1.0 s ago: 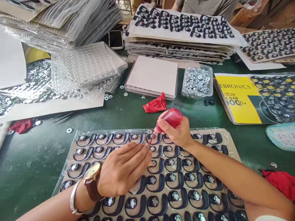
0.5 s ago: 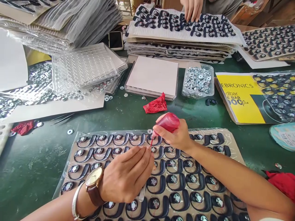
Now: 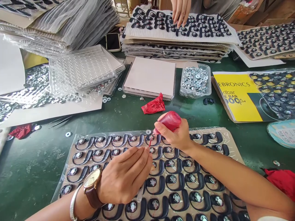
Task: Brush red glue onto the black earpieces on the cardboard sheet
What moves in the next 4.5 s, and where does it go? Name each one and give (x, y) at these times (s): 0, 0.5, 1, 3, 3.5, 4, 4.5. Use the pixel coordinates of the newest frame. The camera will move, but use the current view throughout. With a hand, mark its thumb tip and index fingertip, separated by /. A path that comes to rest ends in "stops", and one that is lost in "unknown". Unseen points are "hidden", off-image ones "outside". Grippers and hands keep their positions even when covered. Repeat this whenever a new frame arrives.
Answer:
red glue squeeze bottle: (168, 123) (166, 122) (170, 121) (241, 199) outside outside outside
thin glue brush: (145, 173) (145, 173) (140, 166) outside outside stops
left hand: (144, 173)/(152, 160) (144, 173)/(152, 159) (145, 163)/(152, 156) outside outside outside outside
right hand: (155, 125)/(158, 128) (152, 126)/(156, 128) (157, 122)/(161, 131) (227, 187)/(203, 184) outside outside outside

